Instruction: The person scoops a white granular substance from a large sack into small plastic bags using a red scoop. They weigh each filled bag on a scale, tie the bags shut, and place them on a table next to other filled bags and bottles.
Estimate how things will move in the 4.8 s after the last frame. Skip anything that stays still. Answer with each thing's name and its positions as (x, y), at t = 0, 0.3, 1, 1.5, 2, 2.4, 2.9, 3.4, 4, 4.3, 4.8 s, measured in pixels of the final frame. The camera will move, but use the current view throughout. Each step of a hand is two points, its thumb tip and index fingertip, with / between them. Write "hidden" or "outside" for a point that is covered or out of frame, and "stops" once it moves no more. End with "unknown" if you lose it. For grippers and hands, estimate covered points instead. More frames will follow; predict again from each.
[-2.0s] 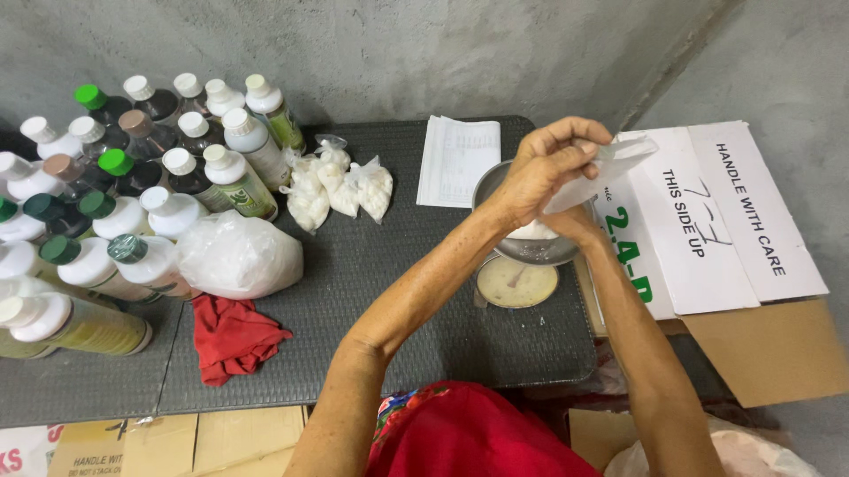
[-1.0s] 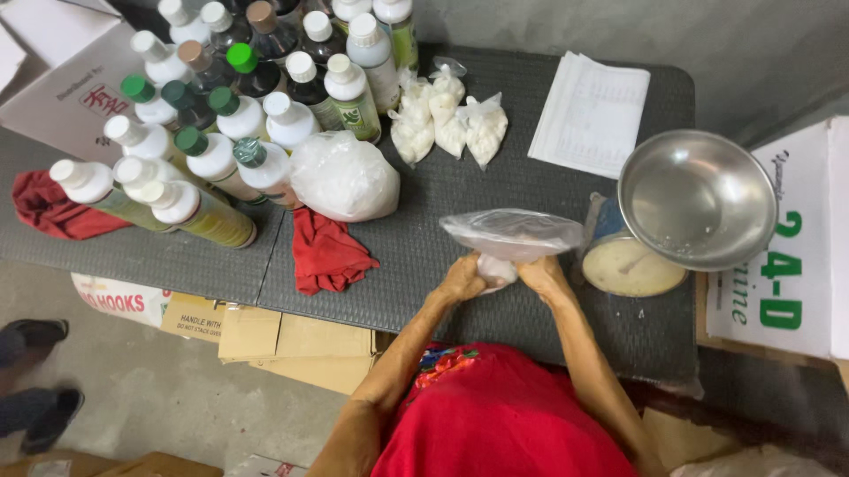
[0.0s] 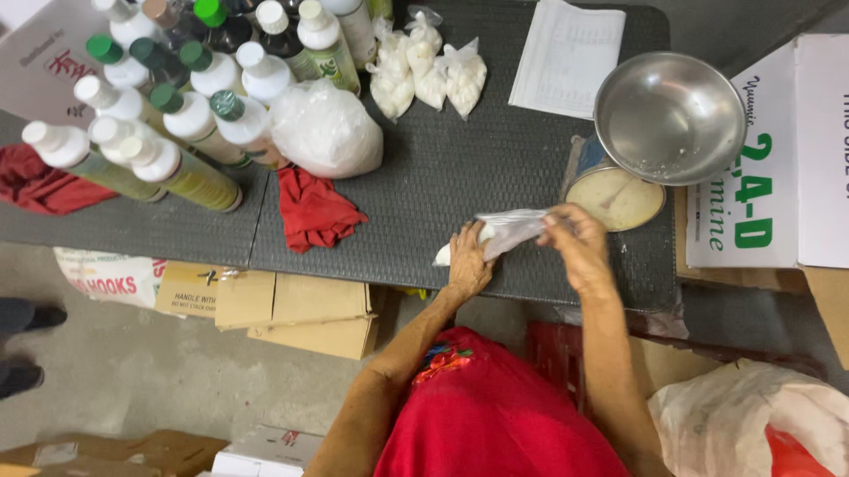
small clear plastic bag of white granules: (480, 244) (470, 245) (479, 244) (461, 234) (475, 234) (456, 221) (455, 231) (465, 196) (470, 222) (482, 216) (480, 204)
left hand: (493, 257)/(492, 238) (481, 247)/(485, 234) (536, 234)/(526, 207) (483, 258)/(487, 222) (483, 242)/(485, 220) (468, 223)/(466, 209) (461, 230)/(463, 222) (471, 191)/(475, 188) (482, 194)/(486, 189) (470, 199)/(476, 200) (464, 214)/(470, 211)
right hand: (542, 221)/(541, 217) (593, 227)/(594, 221) (471, 249)/(483, 221) (461, 236)/(466, 225) (523, 203)/(516, 205) (553, 171)/(556, 164) (479, 233)/(479, 217) (489, 218)/(481, 230) (525, 186)/(521, 196) (491, 187)/(483, 191) (471, 223)/(473, 208)

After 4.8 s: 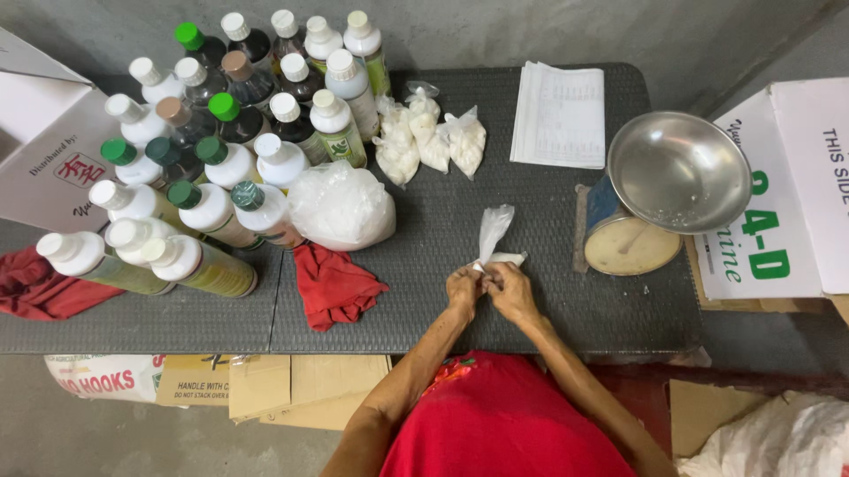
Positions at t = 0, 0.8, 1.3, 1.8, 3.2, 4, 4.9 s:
small clear plastic bag of white granules: (494, 261) (487, 260) (481, 266) (477, 268) (451, 88) (454, 120) (454, 120)
left hand: (477, 270)/(483, 266) (486, 259)/(488, 257) (489, 262)/(493, 261) (481, 264)/(485, 265) (443, 254)/(442, 246) (338, 178)/(334, 180) (383, 222)/(381, 205)
right hand: (489, 282)/(489, 267) (494, 256)/(495, 253) (496, 257)/(494, 258) (491, 265)/(490, 263) (480, 83)/(476, 83) (474, 190)/(471, 185) (463, 183)/(462, 182)

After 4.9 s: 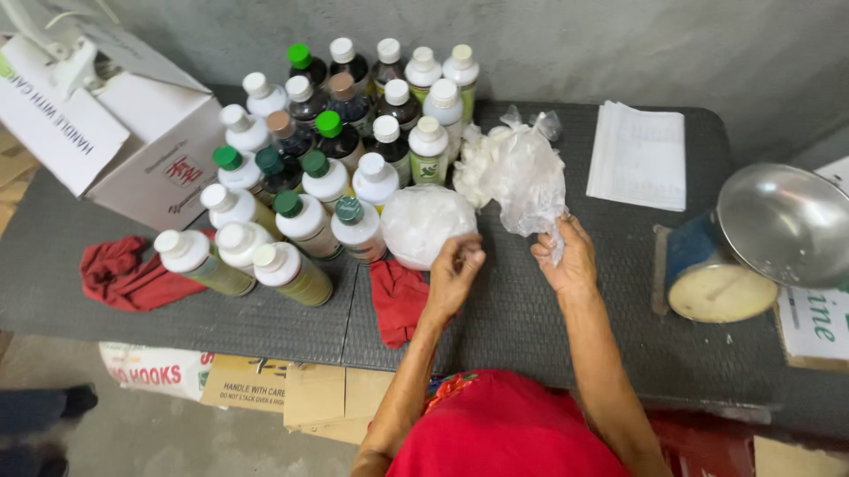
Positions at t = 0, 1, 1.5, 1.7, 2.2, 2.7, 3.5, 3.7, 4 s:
small clear plastic bag: (533, 188) (633, 315) (684, 418) (677, 455) (718, 466) (740, 457) (683, 472) (672, 466) (690, 455)
left hand: (482, 254)/(478, 237) (594, 320)/(585, 295) (699, 425)/(692, 414) (675, 400)/(674, 406) (705, 431)/(691, 433) (709, 403)/(696, 404) outside/(706, 469) outside/(682, 459) (643, 414)/(653, 424)
right hand: (558, 218)/(557, 217) (715, 377)/(693, 344) (723, 437)/(713, 426) (716, 464)/(711, 450) (793, 465)/(775, 463) (821, 473)/(799, 466) (721, 474)/(711, 463) (717, 471)/(705, 453) (757, 473)/(739, 458)

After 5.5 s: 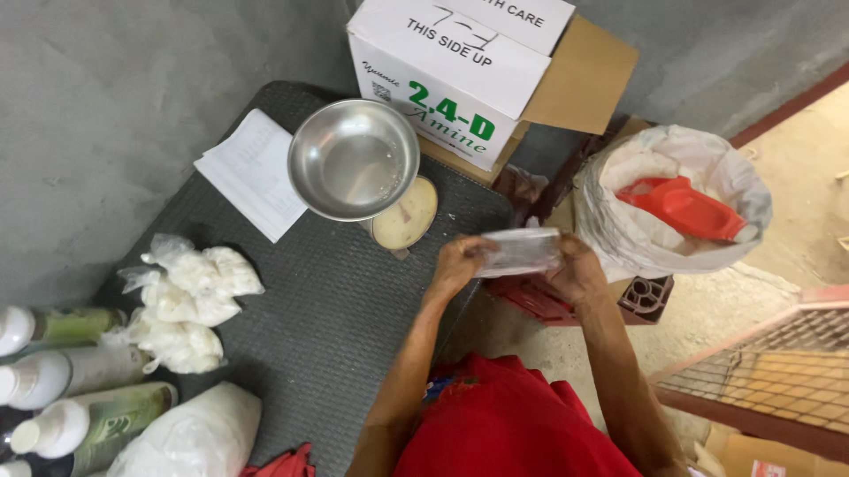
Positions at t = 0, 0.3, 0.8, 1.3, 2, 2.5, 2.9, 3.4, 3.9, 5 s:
small clear plastic bag: (517, 252) (504, 250) (537, 234) (557, 193) (562, 175) (562, 174) (554, 177) (554, 175) (552, 169) (471, 177)
red plastic scoop: (683, 208) (683, 208) (683, 208) (672, 211) (709, 195) (683, 195) (640, 202) (625, 194) (684, 201) (629, 181)
left hand: (486, 256)/(491, 242) (491, 243)/(490, 214) (510, 244)/(508, 210) (569, 196)/(532, 175) (607, 174)/(595, 159) (607, 172)/(598, 161) (603, 168)/(593, 159) (603, 166)/(596, 156) (601, 157)/(597, 146) (449, 153)/(452, 109)
right hand: (555, 238)/(550, 229) (524, 272)/(521, 251) (576, 256)/(570, 230) (690, 232)/(694, 201) (726, 202)/(716, 205) (694, 198)/(696, 192) (653, 202)/(657, 196) (634, 202)/(644, 191) (699, 213)/(708, 209) (664, 193)/(667, 182)

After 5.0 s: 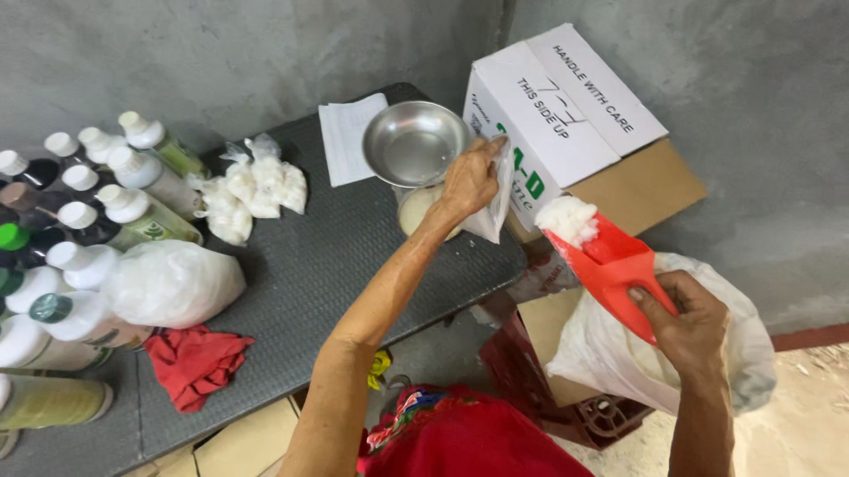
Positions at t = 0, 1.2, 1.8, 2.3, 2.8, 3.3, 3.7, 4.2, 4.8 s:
small clear plastic bag: (494, 196) (444, 146) (432, 149) (431, 151) (432, 140) (442, 127) (444, 131) (418, 127) (409, 126)
red plastic scoop: (614, 269) (447, 155) (430, 112) (423, 119) (440, 118) (468, 138) (500, 169) (626, 230) (699, 364)
left hand: (486, 168)/(506, 138) (423, 116)/(442, 97) (405, 117)/(418, 95) (410, 107)/(432, 87) (415, 102)/(427, 85) (417, 141)/(388, 96) (390, 126)/(389, 93) (399, 146)/(393, 108) (598, 314)/(586, 272)
right hand: (635, 292)/(644, 285) (456, 167)/(466, 152) (442, 101)/(441, 107) (437, 107)/(436, 117) (459, 111)/(449, 104) (486, 150)/(494, 138) (521, 186)/(530, 183) (644, 253)/(649, 257) (704, 374)/(722, 377)

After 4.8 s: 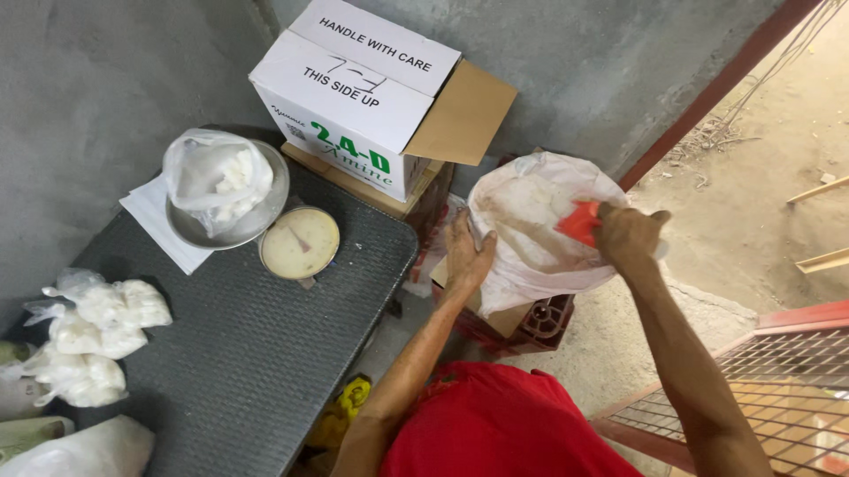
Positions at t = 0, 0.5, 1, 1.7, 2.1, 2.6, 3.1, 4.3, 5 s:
small clear plastic bag: (219, 179) (219, 179) (219, 179) (219, 179) (219, 179) (219, 179) (219, 179) (222, 158) (220, 162)
red plastic scoop: (584, 223) (555, 214) (547, 213) (547, 211) (533, 204) (552, 204) (563, 204) (280, 161) (211, 147)
left hand: (491, 235)/(461, 207) (490, 239)/(465, 204) (491, 217)/(475, 195) (488, 215)/(471, 195) (484, 220)/(480, 191) (478, 225)/(457, 201) (490, 244)/(496, 216) (197, 162)/(165, 150) (174, 148)/(180, 138)
right hand: (590, 228)/(603, 222) (563, 216)/(569, 205) (556, 211)/(562, 198) (559, 215)/(568, 205) (548, 210)/(557, 206) (564, 213)/(577, 207) (578, 210)/(591, 207) (303, 162)/(312, 155) (221, 159)/(219, 139)

